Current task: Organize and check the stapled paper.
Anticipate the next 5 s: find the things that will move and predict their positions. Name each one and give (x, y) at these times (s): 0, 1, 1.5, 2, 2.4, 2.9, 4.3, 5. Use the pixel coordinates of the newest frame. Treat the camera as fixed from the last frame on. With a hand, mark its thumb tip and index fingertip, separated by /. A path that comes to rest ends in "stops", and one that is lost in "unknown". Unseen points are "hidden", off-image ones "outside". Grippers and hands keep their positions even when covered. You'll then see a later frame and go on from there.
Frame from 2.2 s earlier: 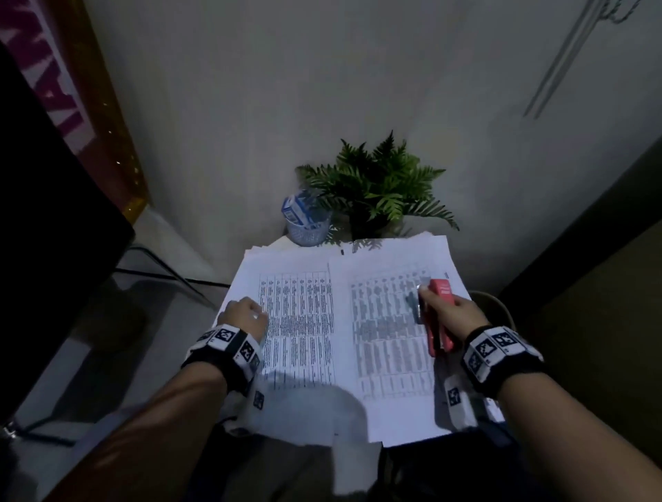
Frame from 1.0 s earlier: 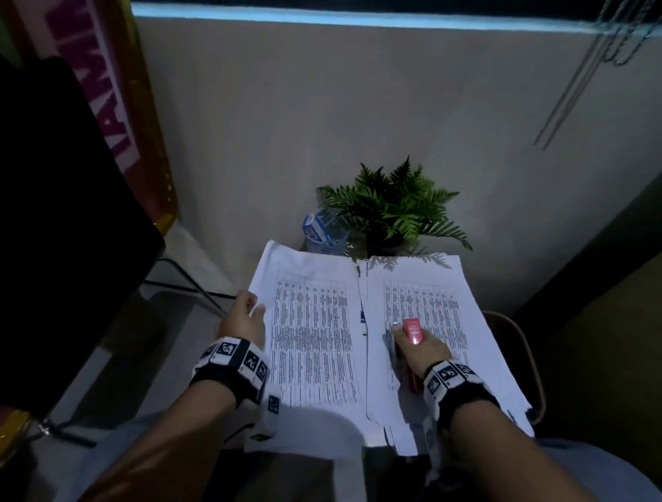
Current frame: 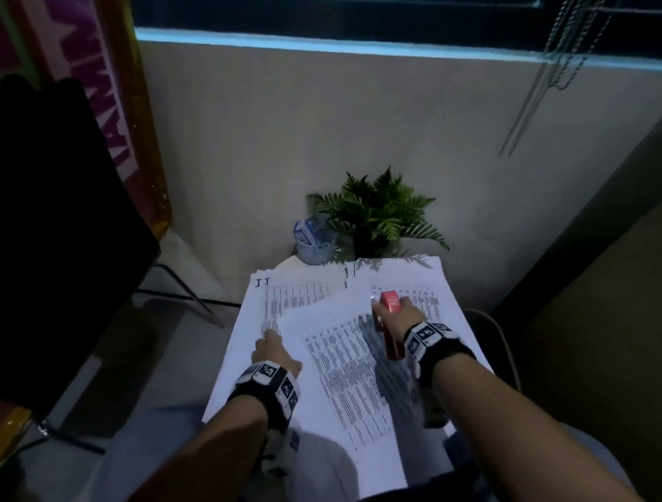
red stapler: (391, 321) (351, 305) (349, 303) (349, 301) (348, 301) (349, 301) (326, 312) (327, 310)
left hand: (299, 359)/(280, 342) (339, 334)/(337, 303) (337, 336)/(338, 308) (337, 337)/(338, 308) (336, 337)/(338, 307) (337, 336)/(338, 305) (303, 347)/(316, 314) (305, 345)/(318, 315)
right hand: (371, 297)/(391, 307) (350, 314)/(362, 307) (348, 311)/(361, 304) (347, 309)/(359, 303) (346, 309)/(358, 304) (347, 308)/(359, 301) (326, 319)/(339, 311) (327, 317)/(338, 311)

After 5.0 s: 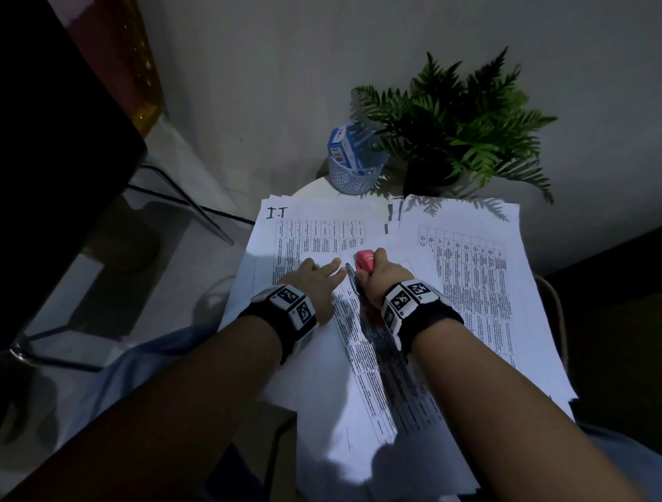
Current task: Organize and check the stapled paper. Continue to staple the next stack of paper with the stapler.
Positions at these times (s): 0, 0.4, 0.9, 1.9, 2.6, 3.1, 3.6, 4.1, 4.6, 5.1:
red stapler: (364, 266) (368, 268) (481, 283) (522, 332) stops
stapled printed sheets with table: (374, 357) (377, 358) (389, 350) (395, 386) (403, 420) (390, 407) (399, 427) (399, 428) (407, 408) (427, 389)
left hand: (328, 301)/(348, 264) (329, 300)/(347, 267) (335, 283)/(320, 250) (372, 322)/(357, 286) (383, 287)/(385, 274) (391, 281)/(373, 256) (400, 288)/(381, 308) (396, 286)/(375, 306) (383, 276)/(367, 268) (397, 256)/(384, 245)
right hand: (359, 270)/(374, 261) (363, 272)/(378, 263) (470, 279)/(498, 281) (429, 281)/(422, 284) (411, 309)/(417, 318) (410, 308)/(410, 313) (419, 313)/(415, 314) (418, 311)/(419, 320) (583, 285)/(603, 299) (620, 270)/(609, 256)

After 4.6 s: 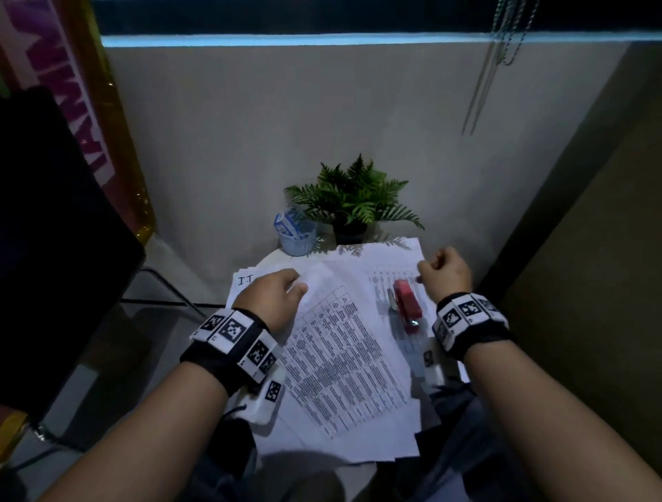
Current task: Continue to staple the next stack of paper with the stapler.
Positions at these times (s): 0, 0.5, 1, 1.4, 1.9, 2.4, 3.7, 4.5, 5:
stapled printed sheets with table: (339, 362) (346, 343) (333, 328) (313, 342) (317, 349) (317, 368) (317, 320) (301, 278) (306, 293)
left hand: (302, 278)/(297, 280) (305, 263)/(302, 263) (280, 307)/(274, 291) (273, 307)/(282, 289) (275, 313)/(292, 300) (292, 305)/(292, 303) (274, 254)/(273, 250) (252, 261)/(219, 248) (259, 285)/(244, 271)
right hand: (426, 263)/(432, 266) (444, 251)/(440, 246) (349, 245)/(353, 234) (318, 272)/(319, 271) (299, 295)/(298, 299) (305, 278)/(303, 281) (347, 261)/(349, 240) (349, 253)/(359, 220) (335, 262)/(373, 230)

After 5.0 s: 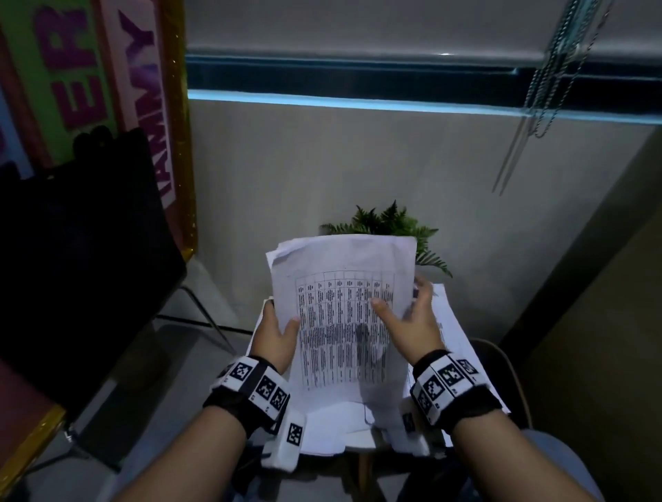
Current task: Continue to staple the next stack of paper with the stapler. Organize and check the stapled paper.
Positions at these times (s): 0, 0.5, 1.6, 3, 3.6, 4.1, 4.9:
red stapler: (431, 345) (431, 345) hidden (429, 333) (400, 264) (392, 270) (404, 311)
stapled printed sheets with table: (341, 326) (342, 296) (335, 327) (344, 323) (350, 335) (339, 338) (346, 285)
left hand: (297, 313)/(284, 298) (282, 294)/(268, 274) (263, 320)/(233, 301) (333, 305)/(345, 291) (349, 309)/(366, 294) (353, 310)/(367, 288) (287, 268)/(287, 266)
right hand: (373, 299)/(408, 273) (393, 253)/(402, 239) (401, 317)/(400, 312) (422, 335)/(446, 339) (380, 257)/(397, 255) (377, 261)/(382, 271) (398, 284)/(384, 302)

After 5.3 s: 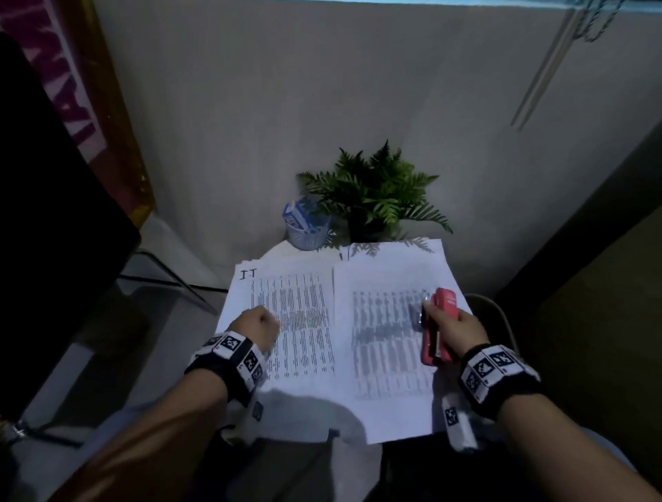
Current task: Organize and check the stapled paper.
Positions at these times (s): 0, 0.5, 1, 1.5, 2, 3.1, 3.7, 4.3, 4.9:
red stapler: (440, 325) (454, 312) (407, 314) (377, 308) (359, 320) (329, 296) (323, 293) (326, 293) (325, 307)
stapled printed sheets with table: (391, 344) (408, 307) stops
printed sheets marked IT: (290, 326) (290, 326) (276, 320) (300, 309) (332, 364) (343, 362) (340, 359) (342, 362) (341, 365)
left hand: (274, 320)/(270, 327) (269, 316)/(225, 295) (217, 284)/(217, 285) (224, 295)/(219, 296) (278, 336)/(259, 299) (308, 324)/(309, 294) (306, 323)/(312, 296) (307, 325)/(312, 295) (272, 340)/(285, 316)
right hand: (424, 301)/(425, 315) (439, 292)/(443, 311) (391, 293)/(397, 317) (354, 272)/(354, 303) (340, 310)/(365, 310) (324, 299)/(335, 289) (320, 297)/(332, 289) (322, 295)/(335, 283) (321, 311)/(334, 299)

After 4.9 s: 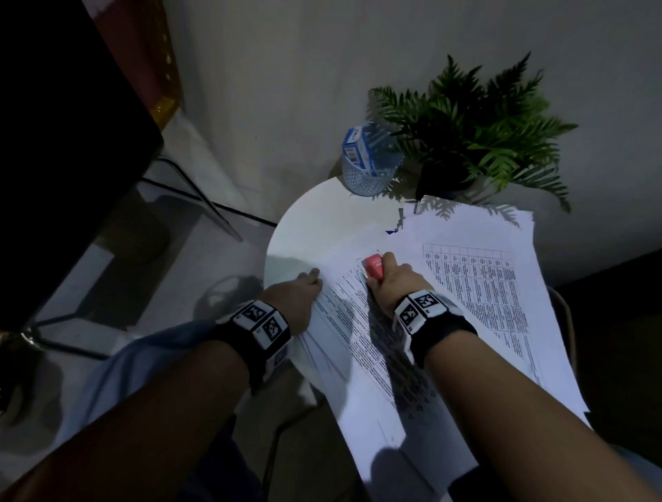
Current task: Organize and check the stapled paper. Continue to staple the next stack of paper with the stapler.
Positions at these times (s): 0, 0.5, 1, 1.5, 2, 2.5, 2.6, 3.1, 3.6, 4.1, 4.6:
red stapler: (373, 271) (362, 282) (372, 292) (375, 291) (376, 289) (385, 289) (386, 290) (355, 302) (332, 286) (327, 283) (326, 285)
printed sheets marked IT: (385, 347) (390, 347) (390, 352) (392, 348) (394, 346) (392, 345) (394, 346) (403, 337) (399, 332) (404, 325) (407, 326)
left hand: (308, 299)/(325, 273) (297, 312)/(317, 284) (328, 308)/(338, 276) (302, 320)/(315, 286) (305, 323)/(312, 297) (322, 292)/(306, 274) (325, 290)/(316, 269) (320, 294)/(311, 282) (312, 290)/(306, 284) (307, 291)/(301, 287) (308, 291)/(299, 288)
right hand: (369, 277)/(385, 263) (354, 288)/(371, 277) (360, 284)/(376, 277) (366, 278)/(380, 276) (365, 278)/(382, 277) (376, 272)/(391, 276) (377, 272)/(391, 278) (345, 302)/(359, 290) (322, 289)/(340, 278) stops

